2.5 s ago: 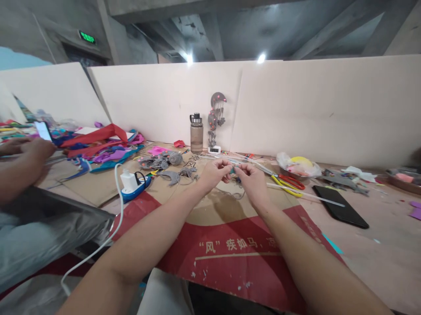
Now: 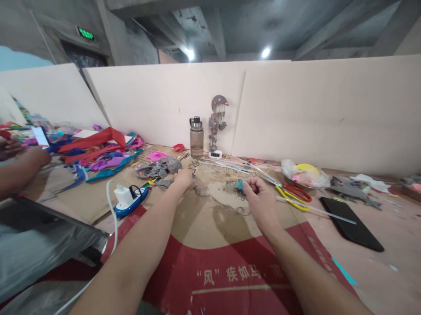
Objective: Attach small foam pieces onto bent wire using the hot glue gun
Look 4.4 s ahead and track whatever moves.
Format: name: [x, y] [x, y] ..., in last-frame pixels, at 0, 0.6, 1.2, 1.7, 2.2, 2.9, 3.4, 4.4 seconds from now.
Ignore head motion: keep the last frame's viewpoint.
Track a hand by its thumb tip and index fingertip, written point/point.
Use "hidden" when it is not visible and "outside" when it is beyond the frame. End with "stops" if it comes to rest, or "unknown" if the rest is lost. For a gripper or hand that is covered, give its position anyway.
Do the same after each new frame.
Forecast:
grey foam star: hidden [195, 152] [197, 153] [198, 153] [199, 153] [200, 153] [205, 157] [207, 158]
left hand: [195, 183]/[194, 179] [191, 148]/[201, 148] [193, 150]/[203, 149] [193, 150]/[204, 149] [194, 150]/[205, 149] [195, 150]/[205, 151] [208, 162]/[201, 149] [208, 163]/[202, 149]

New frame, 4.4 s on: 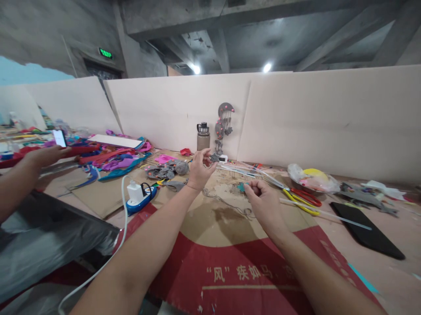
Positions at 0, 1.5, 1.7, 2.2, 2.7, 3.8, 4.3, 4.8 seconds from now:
teal foam star on wire: [241, 187] [242, 186] [243, 186] [243, 185] [229, 170] [218, 159] [219, 165] [220, 166]
grey foam star: [214, 158] [236, 180] hidden hidden hidden hidden hidden hidden
blue hot glue gun: [248, 195] [248, 195] [248, 195] [248, 195] [248, 195] [262, 185] [254, 168] [252, 171]
left hand: [216, 164]/[211, 150] [238, 176]/[240, 181] [243, 182]/[246, 185] [246, 182]/[244, 184] [229, 168]/[228, 170] [216, 156]/[215, 158] [220, 162]/[218, 165] [220, 163]/[218, 165]
right hand: [245, 183]/[246, 189] [246, 183]/[247, 189] [247, 183]/[247, 188] [246, 184]/[246, 185] [243, 186]/[241, 189] [259, 193]/[260, 193] [244, 177]/[247, 172] unknown

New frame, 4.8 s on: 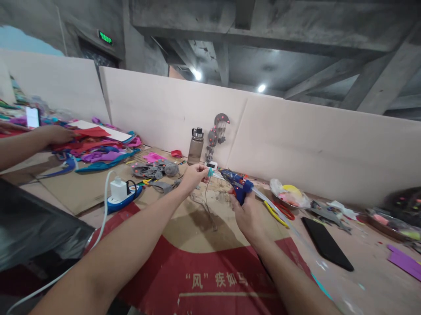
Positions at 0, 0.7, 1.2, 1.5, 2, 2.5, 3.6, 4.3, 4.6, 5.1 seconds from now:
left hand: [211, 169]/[209, 171] [213, 172]/[211, 174] [213, 174]/[212, 176] [215, 174]/[212, 175] [214, 174]/[211, 175] [213, 174]/[211, 175] [213, 174]/[211, 175] [218, 174]/[214, 175] stops

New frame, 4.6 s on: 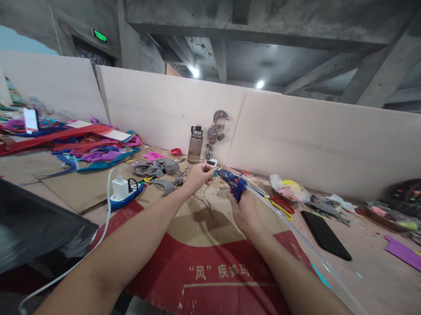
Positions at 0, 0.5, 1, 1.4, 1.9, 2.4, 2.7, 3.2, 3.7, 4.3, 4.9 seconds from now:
teal foam star on wire: [216, 173] [216, 173] [217, 173] [217, 173] [217, 174] [217, 174] [218, 175] [226, 180] [231, 183] stops
blue hot glue gun: [235, 182] [236, 183] [236, 183] [236, 183] [237, 184] [236, 183] [243, 181] [234, 195] [244, 201] stops
left hand: [218, 170]/[215, 172] [219, 170]/[215, 172] [218, 170]/[215, 172] [218, 171]/[215, 172] [218, 171]/[215, 172] [219, 170]/[215, 172] [218, 172]/[216, 173] [227, 178]/[224, 178] [227, 182]/[227, 181] [234, 186]/[229, 185] [228, 184]/[227, 184]
right hand: [230, 191]/[232, 184] [231, 191]/[233, 184] [231, 191]/[231, 184] [231, 191]/[233, 184] [231, 191]/[233, 184] [232, 191]/[233, 185] [235, 189]/[235, 189] [236, 193]/[238, 196] [228, 189]/[236, 185] [236, 186]/[236, 187] [236, 186]/[236, 190]

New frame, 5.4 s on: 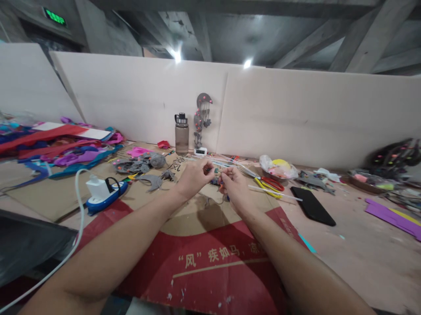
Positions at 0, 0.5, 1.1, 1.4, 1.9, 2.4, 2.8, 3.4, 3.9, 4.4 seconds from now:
left hand: [211, 172]/[213, 171] [219, 173]/[217, 173] [218, 174]/[217, 175] [217, 174]/[217, 175] [218, 175]/[217, 175] [220, 177]/[221, 173] [220, 177]/[219, 177] [221, 177]/[220, 178] [218, 177]/[219, 170] [218, 177]/[219, 177]

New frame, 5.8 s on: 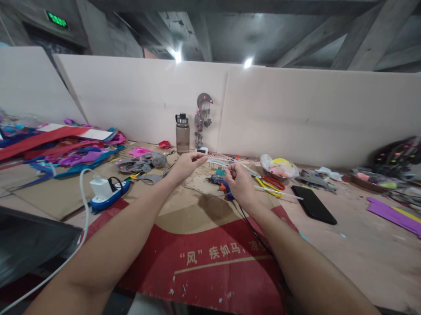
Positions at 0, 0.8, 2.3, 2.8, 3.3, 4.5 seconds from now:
teal foam star on wire: [220, 171] [217, 178] [190, 145] [198, 149] [200, 152] [202, 154]
blue hot glue gun: [222, 185] [222, 185] [223, 183] [229, 165] hidden [224, 162]
left hand: [208, 158]/[209, 160] [216, 174]/[216, 176] [188, 141]/[187, 144] [196, 146]/[196, 149] [199, 149]/[199, 152] [201, 151]/[201, 153]
right hand: [227, 172]/[225, 173] [220, 173]/[220, 169] [223, 189]/[231, 191] [227, 178]/[228, 176] unknown

